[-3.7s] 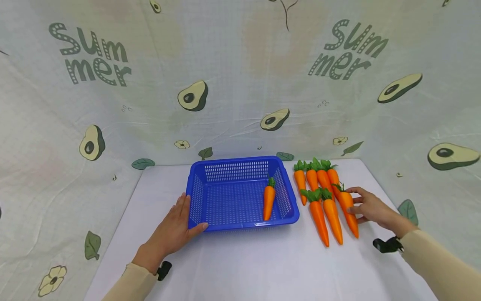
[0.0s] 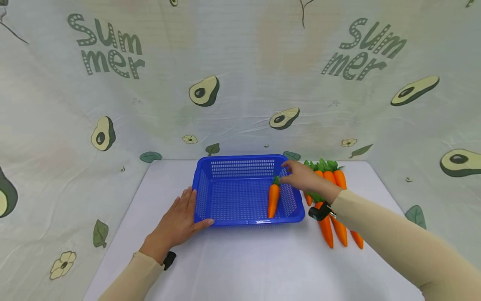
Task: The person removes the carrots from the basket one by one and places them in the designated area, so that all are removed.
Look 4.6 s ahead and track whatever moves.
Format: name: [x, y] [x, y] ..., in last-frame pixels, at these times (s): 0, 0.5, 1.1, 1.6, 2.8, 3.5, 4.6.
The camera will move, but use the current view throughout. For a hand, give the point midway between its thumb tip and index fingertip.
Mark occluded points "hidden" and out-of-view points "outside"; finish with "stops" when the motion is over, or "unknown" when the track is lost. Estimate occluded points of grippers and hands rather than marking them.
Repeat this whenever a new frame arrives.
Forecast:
orange toy carrot: [274, 198] [273, 200] [264, 200] [261, 201] [259, 174] [276, 166] [312, 170]
right hand: [283, 174] [268, 184] [255, 188] [255, 198] [261, 167] [277, 159] [316, 161]

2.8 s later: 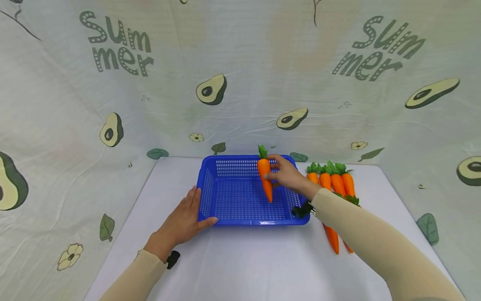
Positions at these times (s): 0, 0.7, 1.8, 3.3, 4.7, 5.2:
orange toy carrot: [265, 175] [282, 167] [320, 172] [377, 215] [376, 221] [377, 222]
right hand: [267, 167] [284, 160] [324, 164] [382, 207] [381, 213] [381, 212]

